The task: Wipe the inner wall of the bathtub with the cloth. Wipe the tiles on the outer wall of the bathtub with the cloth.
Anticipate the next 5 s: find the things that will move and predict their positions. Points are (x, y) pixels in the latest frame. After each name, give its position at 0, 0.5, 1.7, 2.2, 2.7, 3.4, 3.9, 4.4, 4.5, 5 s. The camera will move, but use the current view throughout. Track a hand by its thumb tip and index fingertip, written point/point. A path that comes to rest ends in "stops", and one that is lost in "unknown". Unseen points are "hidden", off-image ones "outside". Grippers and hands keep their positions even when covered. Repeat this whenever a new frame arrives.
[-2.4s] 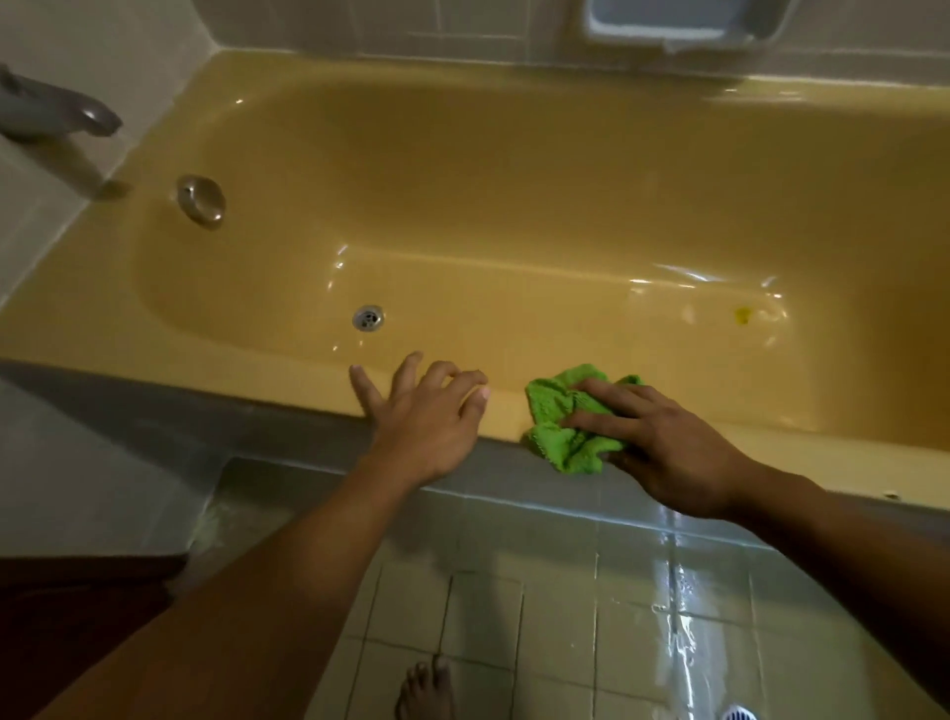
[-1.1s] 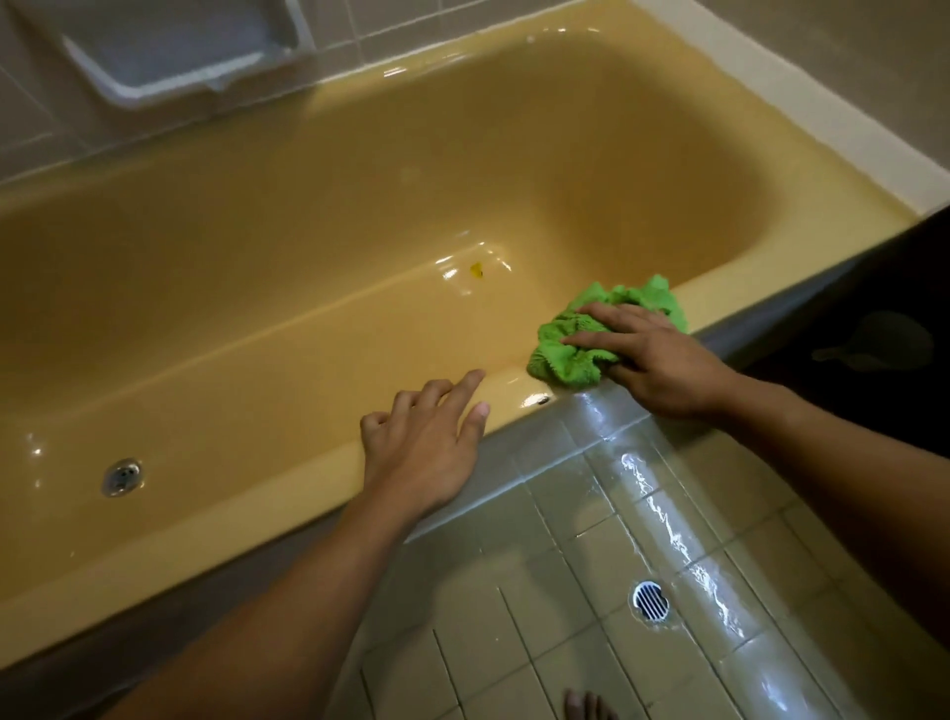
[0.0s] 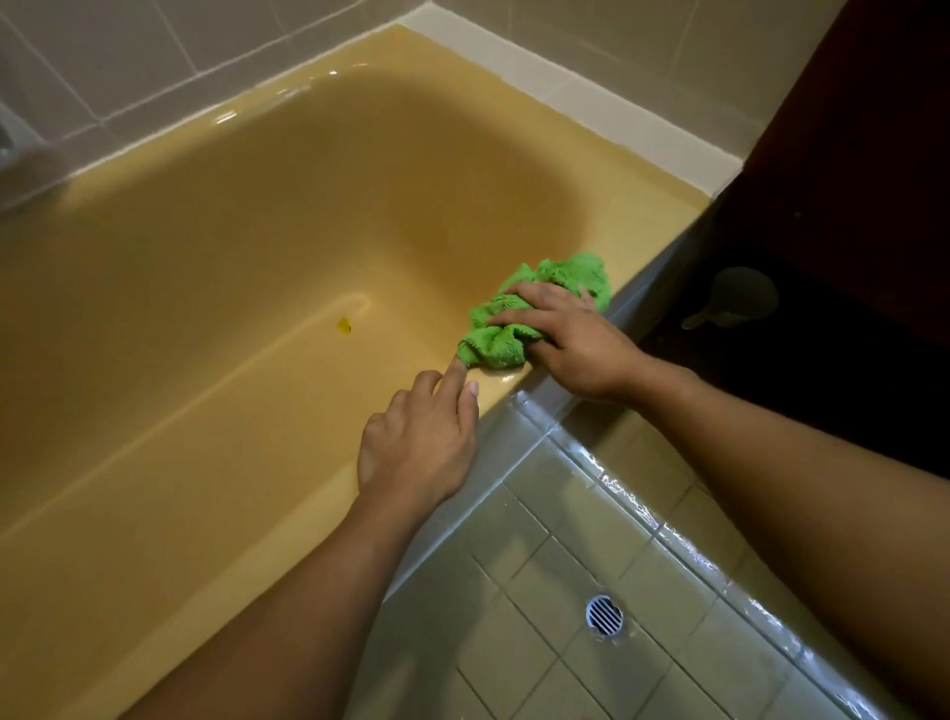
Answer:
green cleaning cloth: (531, 307) (626, 225) (685, 236) outside hidden hidden hidden hidden hidden hidden
left hand: (471, 380)/(460, 348) (576, 331)/(562, 274) (628, 287)/(614, 249) (696, 362)/(695, 264) unknown
right hand: (526, 341)/(491, 314) (627, 271)/(598, 238) (689, 257)/(677, 235) outside unknown

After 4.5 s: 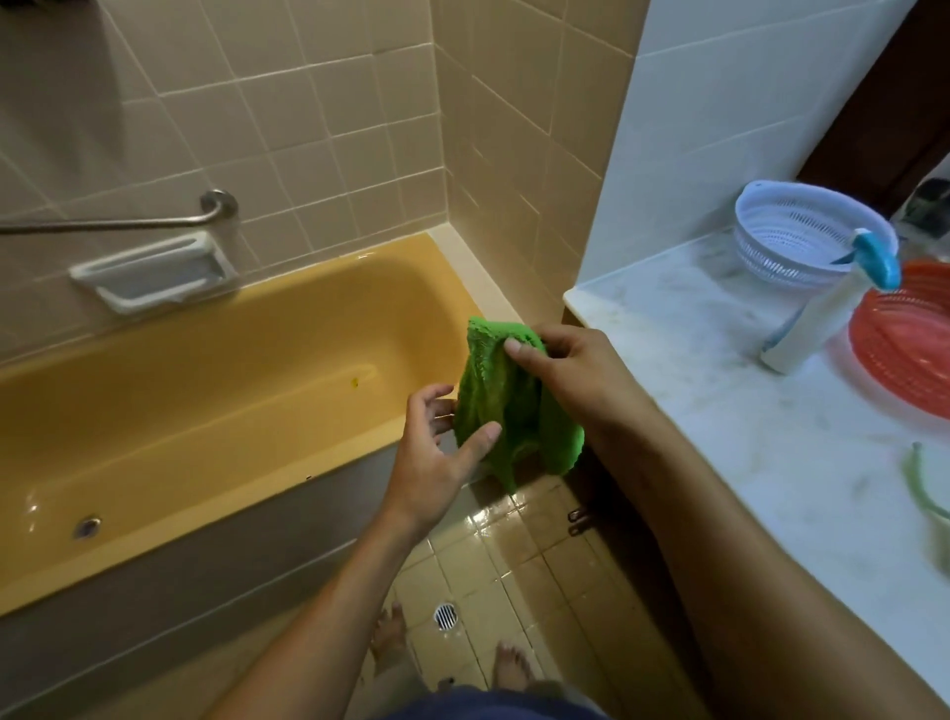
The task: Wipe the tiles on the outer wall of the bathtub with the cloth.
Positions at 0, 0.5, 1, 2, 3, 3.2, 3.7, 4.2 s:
green cleaning cloth: (512, 398) (498, 417) (446, 429) (351, 469) (412, 531) (407, 526) (420, 526) (416, 520)
left hand: (500, 425)/(454, 387) (439, 419)/(435, 412) (400, 395)/(393, 417) (361, 431)/(361, 428) (420, 499)/(423, 493) (419, 502)/(423, 499) (420, 493)/(423, 487) (422, 485)/(424, 479)
right hand: (507, 338)/(498, 346) (497, 375)/(500, 367) (472, 403)/(491, 390) (367, 477)/(392, 463) (418, 501)/(411, 507) (406, 506)/(400, 506) (421, 510)/(421, 494) (432, 513)/(427, 509)

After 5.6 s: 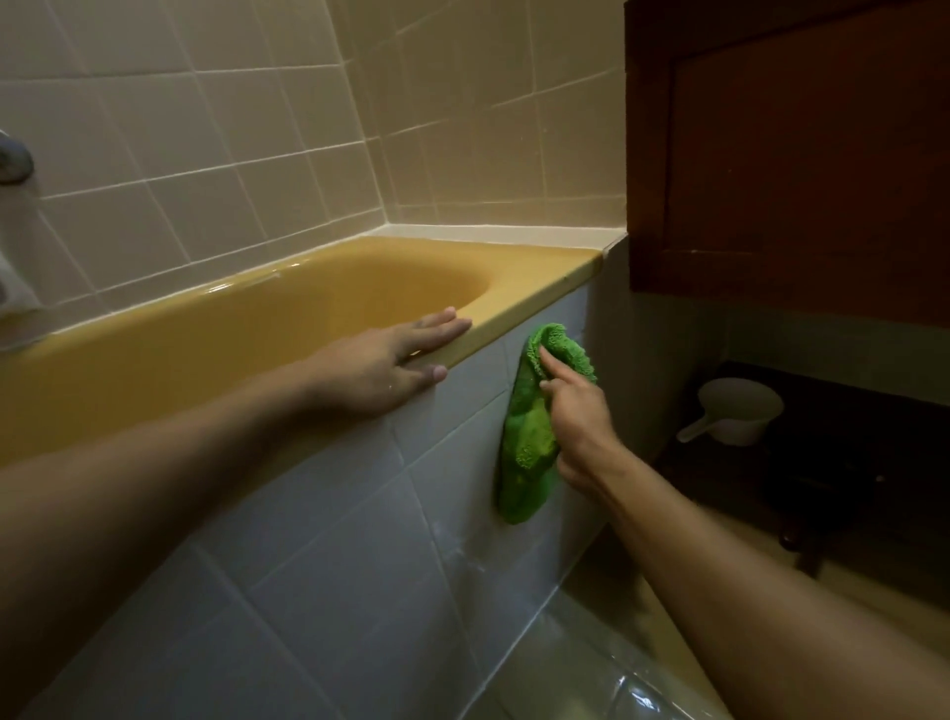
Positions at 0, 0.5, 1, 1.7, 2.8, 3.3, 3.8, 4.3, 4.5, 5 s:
green cleaning cloth: (534, 419) (548, 422) (542, 427) (533, 421) (563, 331) (539, 584) (517, 453) (564, 463) (528, 595) (437, 585)
left hand: (445, 369)/(473, 316) (454, 366)/(482, 312) (451, 366)/(480, 314) (446, 368)/(480, 316) (467, 357)/(503, 302) (490, 337)/(521, 293) (475, 334)/(499, 307) (445, 363)/(468, 327) (437, 349)/(470, 322) (422, 356)/(460, 337)
right hand: (546, 386)/(535, 345) (573, 400)/(552, 358) (562, 421)/(528, 374) (533, 392)/(549, 344) (531, 310)/(569, 270) (543, 534)/(559, 538) (477, 433)/(528, 403) (555, 421)/(579, 415) (516, 554)/(548, 549) (383, 572)/(444, 522)

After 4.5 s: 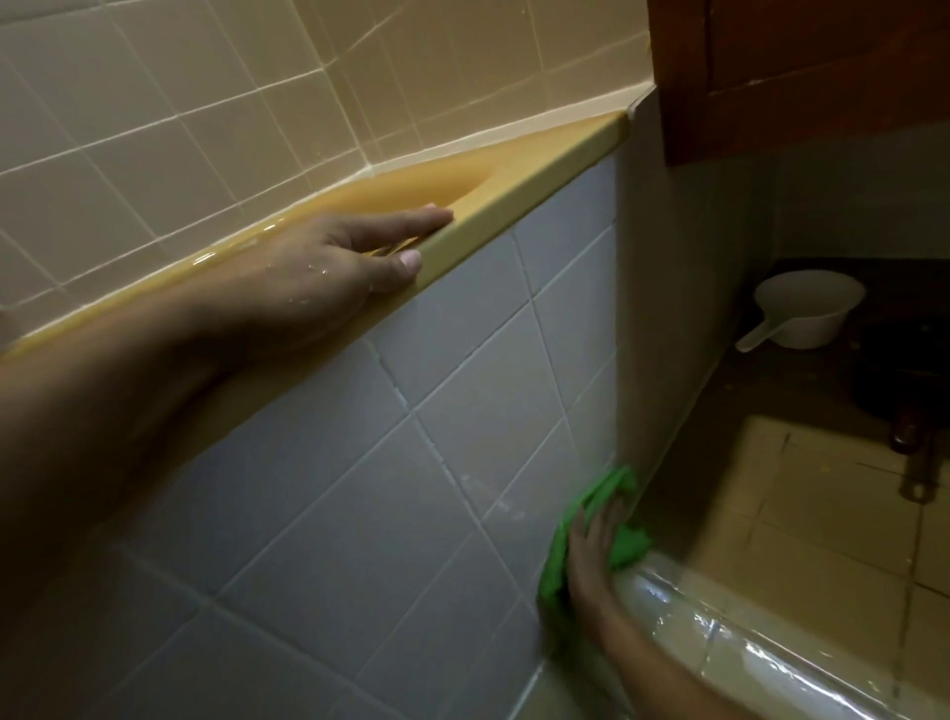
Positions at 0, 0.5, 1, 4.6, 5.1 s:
green cleaning cloth: (589, 546) (477, 552) (512, 343) (280, 541) (478, 549)
left hand: (424, 243)/(463, 201) (406, 258)/(452, 220) (368, 305)/(412, 252) (48, 502)/(148, 381) outside/(60, 430)
right hand: (569, 502)/(606, 492) (406, 546)/(474, 475) (435, 317)/(502, 250) (107, 531)/(227, 418) (434, 496)/(495, 456)

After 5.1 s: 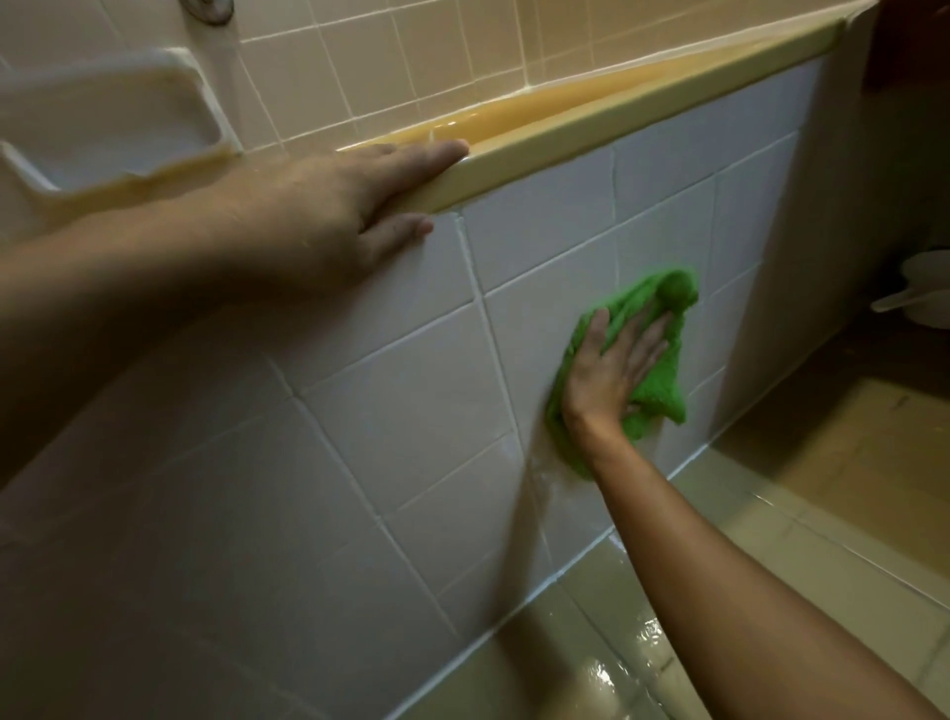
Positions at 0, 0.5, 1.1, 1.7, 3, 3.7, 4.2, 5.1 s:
green cleaning cloth: (623, 368) (514, 579) (465, 513) (469, 524) (472, 453) (413, 403) (383, 319) (417, 541)
left hand: (436, 205)/(469, 120) (428, 235)/(458, 133) (481, 520)/(434, 474) (434, 511)/(423, 532) (511, 434)/(436, 418) (461, 323)/(326, 347) (475, 223)/(303, 214) (409, 472)/(307, 558)
right hand: (602, 313)/(652, 301) (515, 514)/(561, 517) (503, 396)/(435, 413) (484, 434)/(465, 378) (514, 361)/(492, 323) (419, 241)/(300, 189) (405, 176)/(307, 178) (384, 254)/(271, 202)

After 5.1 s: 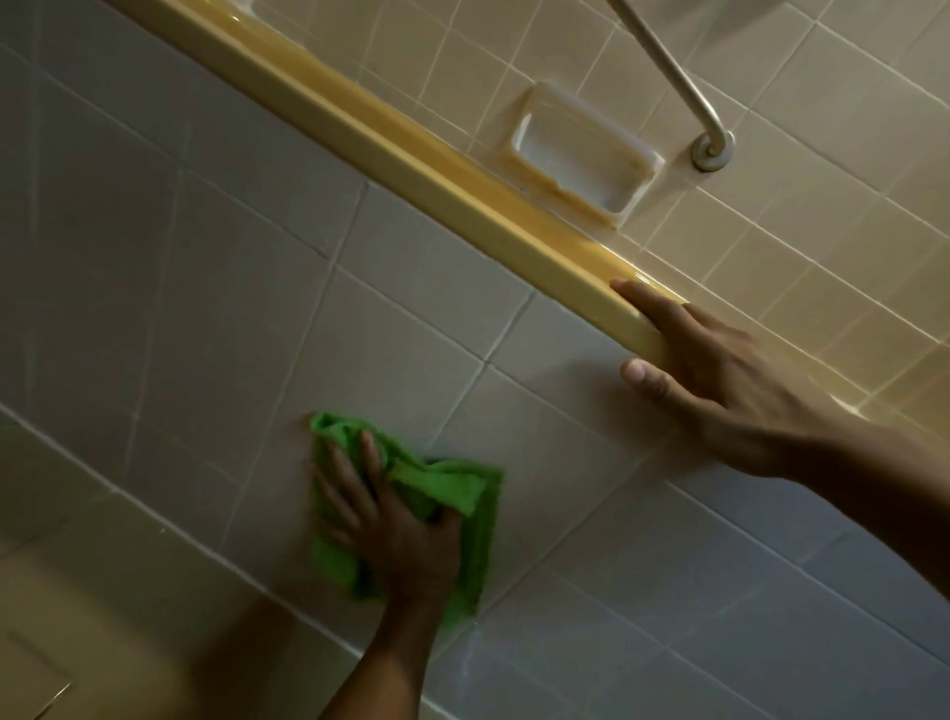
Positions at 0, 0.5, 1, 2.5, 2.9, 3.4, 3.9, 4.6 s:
green cleaning cloth: (405, 517) (401, 599) (446, 512) (420, 465) (441, 327) (297, 298) (214, 409) (291, 454)
left hand: (457, 480)/(360, 433) (409, 532)/(340, 546) (514, 455)/(390, 426) (485, 408)/(361, 388) (542, 252)/(389, 234) (320, 193)/(216, 203) (221, 339)/(151, 344) (346, 411)/(272, 402)
right hand: (637, 368)/(618, 277) (631, 372)/(623, 276) (624, 382)/(624, 275) (520, 281)/(508, 207) (528, 254)/(515, 220) (356, 205)/(371, 110) (338, 223)/(347, 94) (346, 231)/(355, 97)

